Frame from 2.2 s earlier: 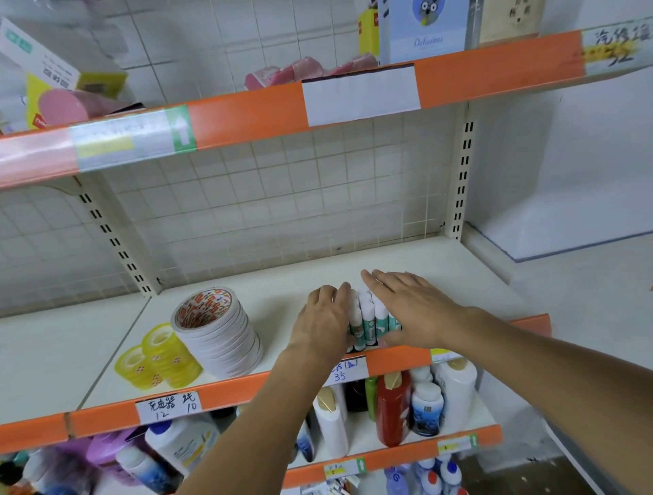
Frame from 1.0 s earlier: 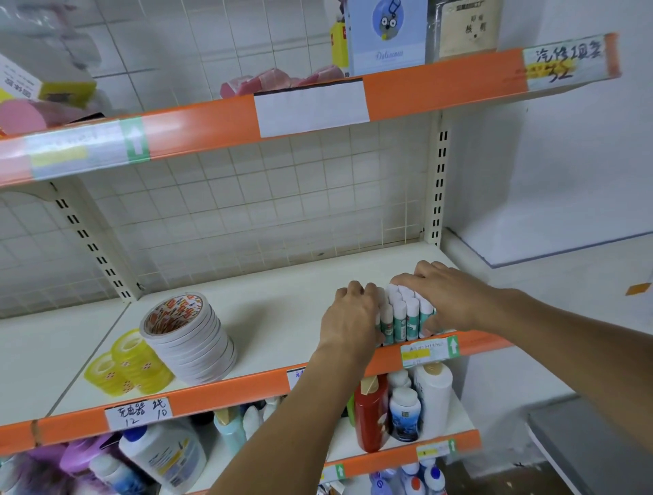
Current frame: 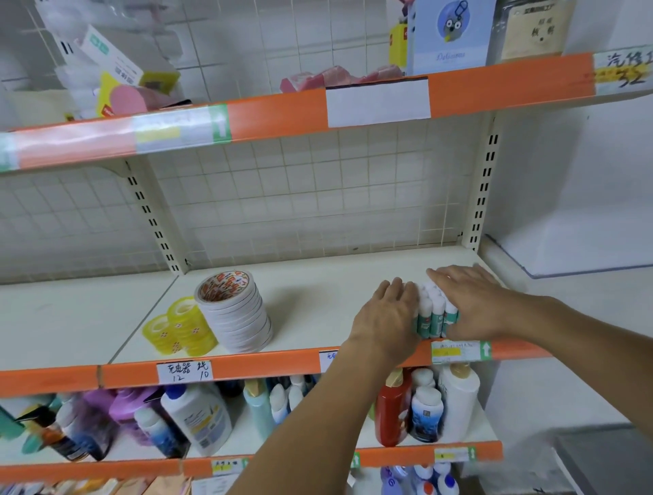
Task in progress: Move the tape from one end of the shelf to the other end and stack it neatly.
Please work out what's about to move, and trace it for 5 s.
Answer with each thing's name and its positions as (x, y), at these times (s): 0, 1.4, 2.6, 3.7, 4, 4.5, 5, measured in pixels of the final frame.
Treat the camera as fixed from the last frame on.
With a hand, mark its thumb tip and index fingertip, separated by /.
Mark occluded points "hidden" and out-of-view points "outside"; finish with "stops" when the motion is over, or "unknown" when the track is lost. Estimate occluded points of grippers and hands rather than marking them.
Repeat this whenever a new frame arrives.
left hand: (416, 327)/(411, 278) outside outside outside outside outside outside
right hand: (441, 328)/(426, 264) outside outside outside outside outside outside

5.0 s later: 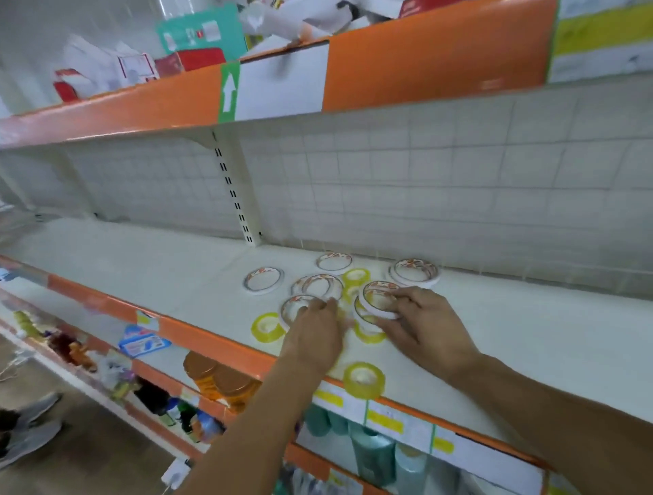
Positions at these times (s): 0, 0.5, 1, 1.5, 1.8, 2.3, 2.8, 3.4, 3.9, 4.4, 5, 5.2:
white tape roll with orange-printed core: (382, 299) (394, 309) (388, 309) (386, 309) (426, 318) (593, 376) outside hidden hidden hidden hidden hidden
small yellow tape roll: hidden hidden hidden hidden hidden (470, 327) outside outside hidden hidden hidden hidden
left hand: (343, 317)/(333, 300) (355, 321)/(348, 304) (357, 324)/(345, 300) (349, 331)/(346, 307) (357, 320)/(350, 305) (491, 344)/(468, 304) outside outside unknown
right hand: (382, 321)/(390, 316) (379, 339)/(399, 287) (374, 332)/(409, 280) (360, 337)/(393, 292) (399, 347)/(433, 295) (571, 418)/(606, 343) outside unknown

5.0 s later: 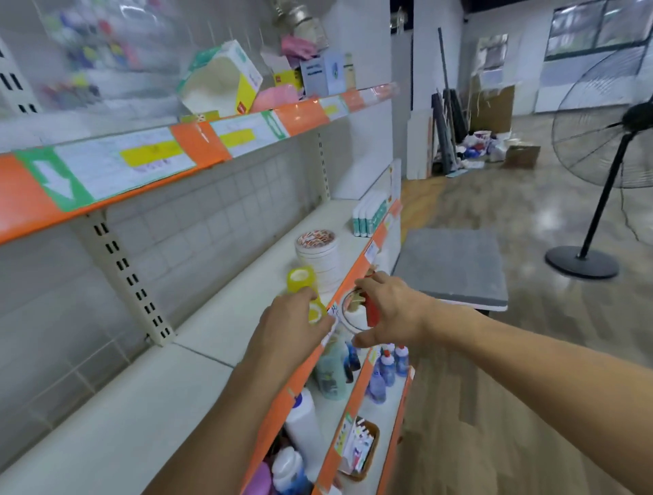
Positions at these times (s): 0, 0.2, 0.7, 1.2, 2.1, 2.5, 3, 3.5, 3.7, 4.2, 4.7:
white tape roll with orange-printed core: (357, 311) (355, 272) (375, 238) (352, 245) (340, 252) (343, 251) (345, 252) (345, 252) (345, 252) (347, 250) (354, 245)
small yellow tape roll: (313, 311) (310, 273) (306, 224) (286, 246) (277, 264) (285, 276) (284, 306) stops
left hand: (335, 313)/(318, 294) (328, 272)/(311, 255) (322, 222)/(305, 214) (303, 236)/(278, 234) (295, 251)/(270, 250) (302, 261)/(275, 261) (301, 291)/(271, 290) (304, 295)/(272, 293) (310, 305)/(275, 295) (308, 304)/(272, 293) (321, 304)/(268, 288)
right hand: (351, 343)/(357, 288) (348, 300)/(353, 248) (370, 260)/(369, 229) (352, 266)/(334, 237) (340, 271)/(323, 247) (341, 258)/(323, 235) (339, 237)/(321, 217) (341, 246)/(321, 228) (344, 251)/(320, 233) (346, 252)/(323, 233) (358, 251)/(336, 235)

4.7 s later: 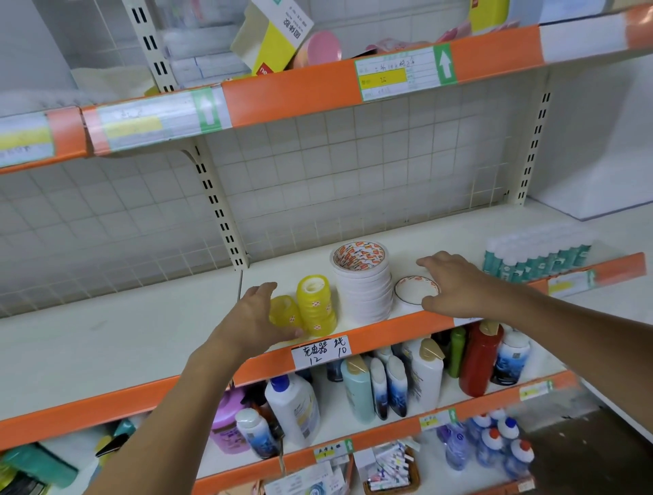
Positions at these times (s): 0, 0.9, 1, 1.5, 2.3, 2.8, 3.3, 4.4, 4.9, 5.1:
white tape roll with orange-printed core: (415, 291) (388, 330) (388, 330) hidden hidden hidden hidden hidden hidden hidden
left hand: (303, 330)/(276, 279) (184, 419)/(150, 374) (137, 428)/(103, 382) outside outside outside outside outside outside outside
right hand: (422, 300)/(418, 262) (188, 445)/(211, 358) (131, 451)/(160, 361) outside outside outside outside outside outside outside

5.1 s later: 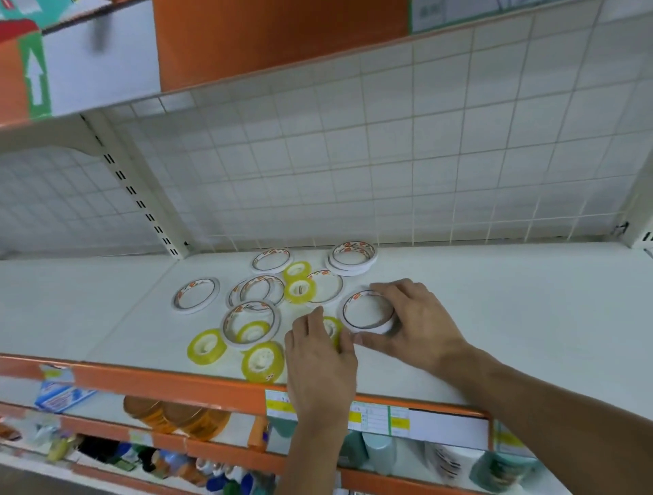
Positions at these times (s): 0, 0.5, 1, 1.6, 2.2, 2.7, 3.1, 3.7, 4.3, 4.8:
white tape roll with orange-printed core: (367, 312) (382, 326) (574, 328) outside hidden hidden hidden hidden hidden hidden
small yellow tape roll: (331, 330) (334, 325) (469, 317) outside outside hidden hidden hidden hidden hidden
left hand: (345, 329)/(319, 307) (346, 325)/(327, 307) (504, 328)/(473, 291) outside unknown
right hand: (355, 336)/(371, 284) (376, 358)/(389, 309) (575, 366)/(585, 295) outside unknown

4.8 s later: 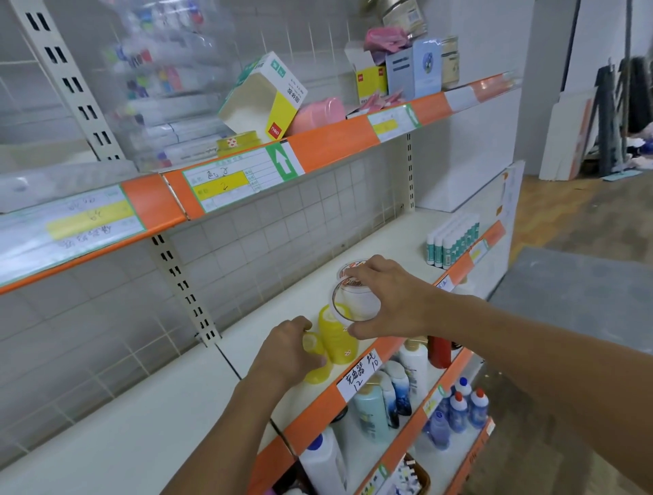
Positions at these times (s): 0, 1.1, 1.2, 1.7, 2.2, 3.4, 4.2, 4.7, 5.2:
white tape roll with orange-printed core: (356, 300) (378, 288) (378, 288) (380, 281) (383, 281) (407, 277) (398, 284) stops
left hand: (325, 358)/(309, 321) (358, 322)/(316, 297) (359, 316)/(322, 297) (354, 323)/(330, 310) (355, 328)/(329, 311) (371, 257)/(332, 261) (345, 259)/(323, 272) (340, 265)/(321, 279) (337, 268)/(320, 282)
right hand: (347, 327)/(344, 264) (370, 315)/(363, 252) (371, 314)/(364, 252) (371, 308)/(369, 248) (373, 306)/(373, 244) (413, 293)/(391, 256) (402, 300)/(386, 267) (399, 302)/(383, 269) (395, 300)/(382, 268)

